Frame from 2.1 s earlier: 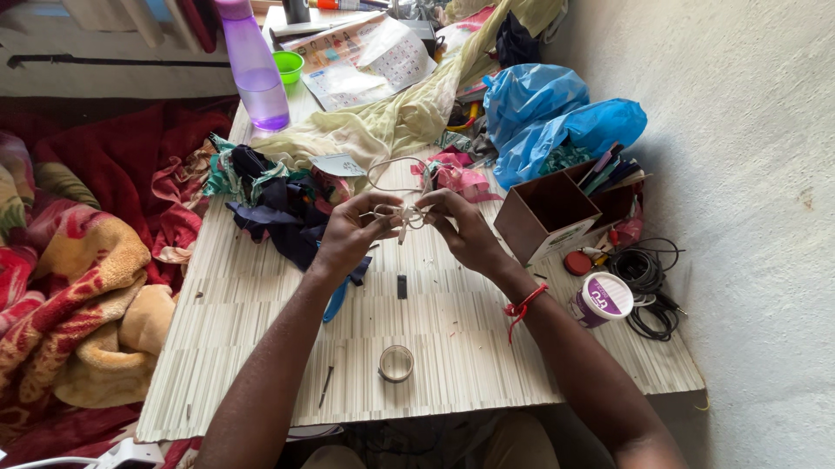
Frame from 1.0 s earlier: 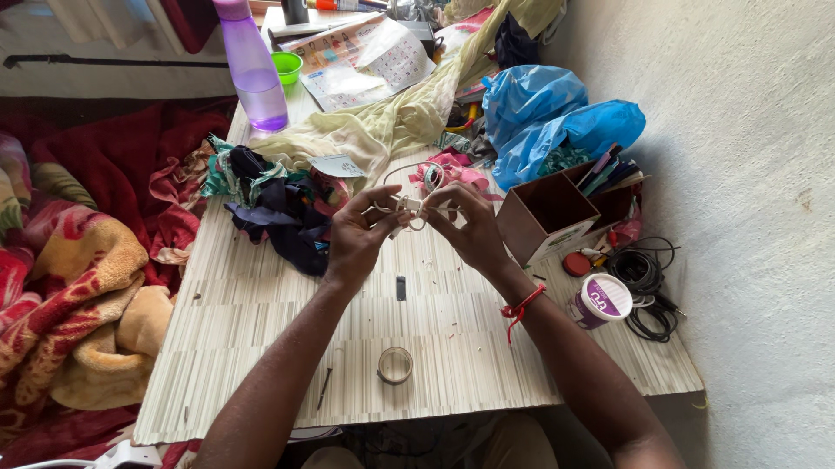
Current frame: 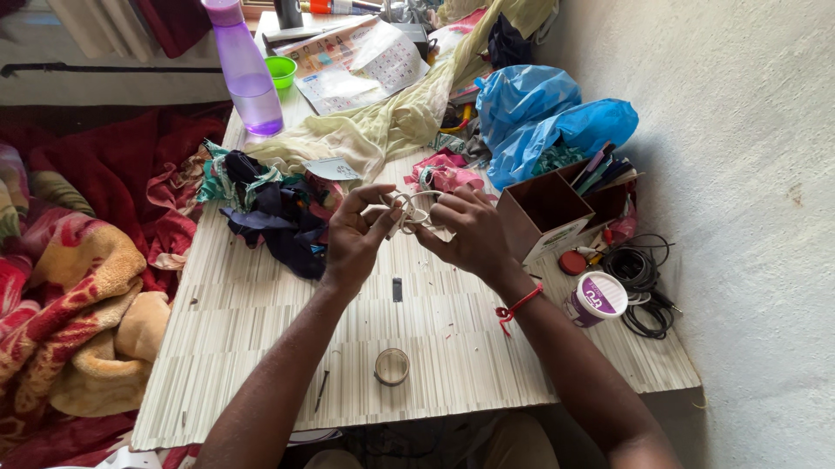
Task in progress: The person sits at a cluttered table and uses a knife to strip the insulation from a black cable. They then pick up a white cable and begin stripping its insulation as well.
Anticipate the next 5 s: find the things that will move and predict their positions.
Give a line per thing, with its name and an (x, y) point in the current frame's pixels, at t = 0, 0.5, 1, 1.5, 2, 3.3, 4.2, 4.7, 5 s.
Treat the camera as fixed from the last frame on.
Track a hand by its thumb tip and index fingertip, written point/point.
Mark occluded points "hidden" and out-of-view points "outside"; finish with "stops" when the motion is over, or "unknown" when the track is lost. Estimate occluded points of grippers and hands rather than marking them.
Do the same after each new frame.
white USB cable: (412, 212) (384, 196) (383, 206) (384, 216) (413, 246) (403, 242) (404, 244) (395, 218) (386, 207)
left hand: (397, 212)/(392, 190) (366, 194)/(350, 171) (372, 199)/(366, 186) (375, 199)/(368, 193) (404, 236)/(411, 225) (397, 231)/(405, 229) (397, 240)/(401, 236) (387, 220)/(390, 212) (382, 210)/(378, 200)
right hand: (417, 228)/(442, 227) (422, 229)/(432, 225) (425, 227)/(427, 186) (411, 232)/(400, 222) (424, 217)/(420, 218) (425, 218)/(426, 210) (421, 219)/(418, 213) (435, 198)/(440, 189) (397, 241)/(399, 235)

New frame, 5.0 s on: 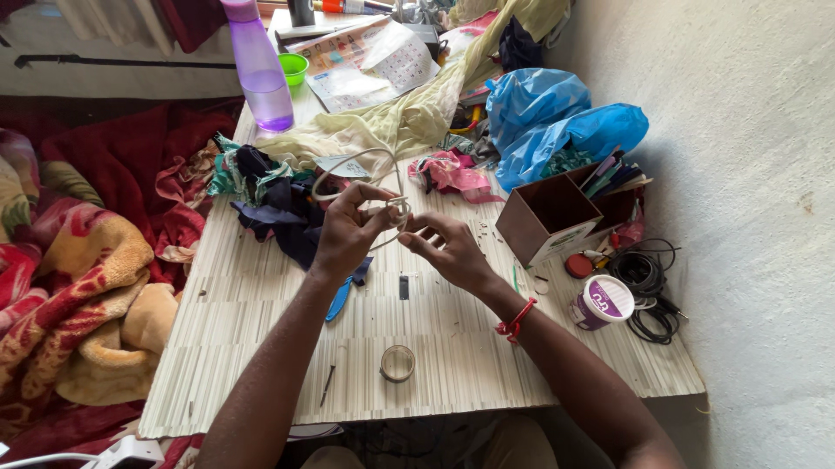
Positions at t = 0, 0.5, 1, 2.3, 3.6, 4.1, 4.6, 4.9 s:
white USB cable: (395, 205) (390, 205) (392, 198) (399, 203) (413, 188) (413, 207) (421, 196) (425, 180)
left hand: (392, 207)/(388, 197) (386, 200)/(379, 197) (343, 179)/(338, 180) (326, 172)/(321, 158) (367, 186)/(370, 172) (391, 206)/(392, 167) (370, 187)/(376, 186) (325, 171)/(336, 165)
right hand: (406, 239)/(407, 233) (401, 235)/(402, 236) (455, 231)/(466, 229) (448, 227)/(457, 223) (416, 220)/(434, 173) (419, 219)/(427, 215) (436, 203)/(440, 201) (454, 189)/(451, 185)

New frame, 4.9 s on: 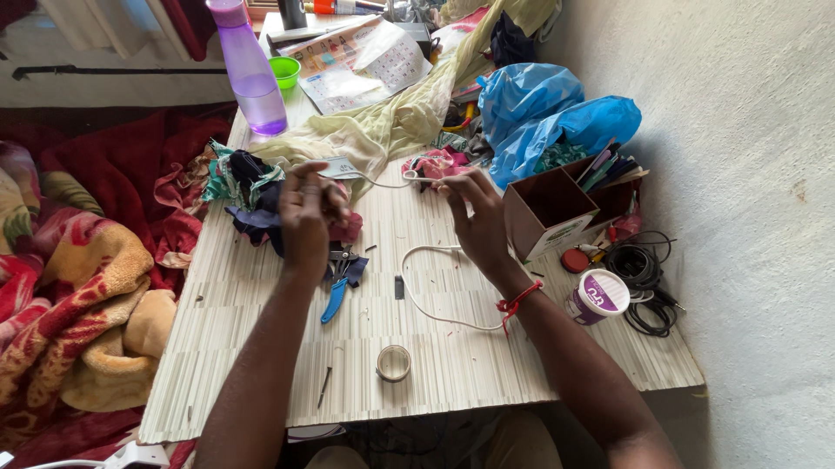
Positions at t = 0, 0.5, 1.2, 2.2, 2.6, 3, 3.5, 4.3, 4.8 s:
white USB cable: (415, 180) (419, 160) (425, 192) (414, 202) (416, 192) (420, 184) (444, 175) (430, 234) (400, 229)
left hand: (314, 174)/(326, 169) (286, 169)/(294, 159) (374, 199)/(399, 206) (327, 178)/(314, 168) (309, 174)/(296, 168) (299, 170)/(272, 167) (332, 180)/(329, 168) (406, 242)/(406, 235) (383, 207)/(373, 203)
right hand: (443, 188)/(441, 185) (452, 179)/(449, 177) (411, 234)/(408, 226) (436, 208)/(436, 208) (443, 201)/(439, 208) (452, 192)/(448, 204) (451, 193)/(448, 188) (435, 203)/(434, 180) (456, 193)/(443, 176)

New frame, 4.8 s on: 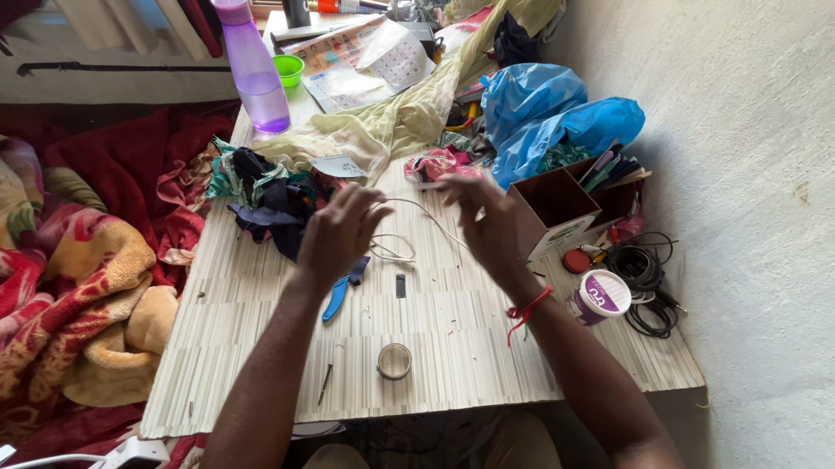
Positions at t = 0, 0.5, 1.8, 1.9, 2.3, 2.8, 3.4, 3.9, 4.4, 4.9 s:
white USB cable: (404, 228) (402, 212) (412, 246) (413, 249) (421, 237) (390, 243) (417, 244) (412, 229) (379, 244) (415, 228)
left hand: (387, 206)/(378, 202) (387, 215)/(401, 227) (405, 228)/(409, 228) (409, 231)/(412, 239) (397, 228)/(411, 241) (355, 189)/(366, 181) (403, 222)/(408, 221) (393, 222)/(410, 232) (377, 194)/(379, 193) (397, 230)/(391, 245)
right hand: (461, 193)/(447, 175) (440, 202)/(445, 166) (416, 232)/(427, 223) (418, 227)/(430, 222) (435, 213)/(439, 211) (399, 256)/(402, 246) (421, 240)/(429, 228) (429, 216)/(430, 211) (389, 269)/(395, 261) (425, 223)/(434, 217)

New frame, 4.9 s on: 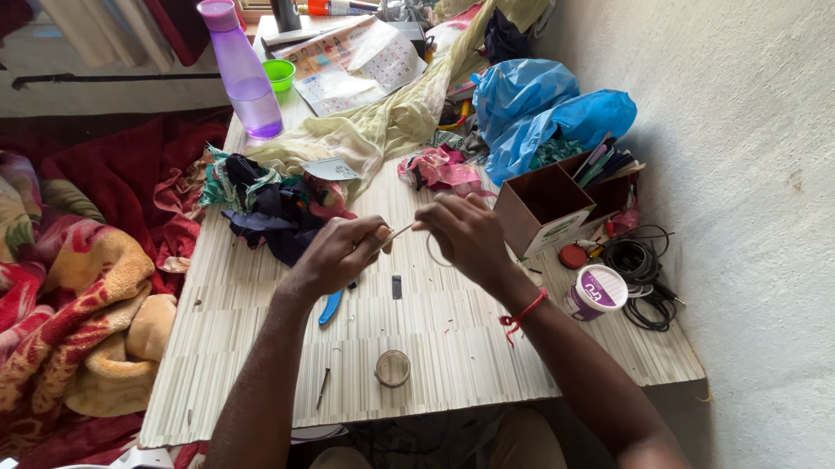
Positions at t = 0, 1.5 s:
left hand: (386, 233)/(381, 249) (393, 231)/(378, 227)
right hand: (413, 225)/(423, 218) (432, 220)/(418, 234)

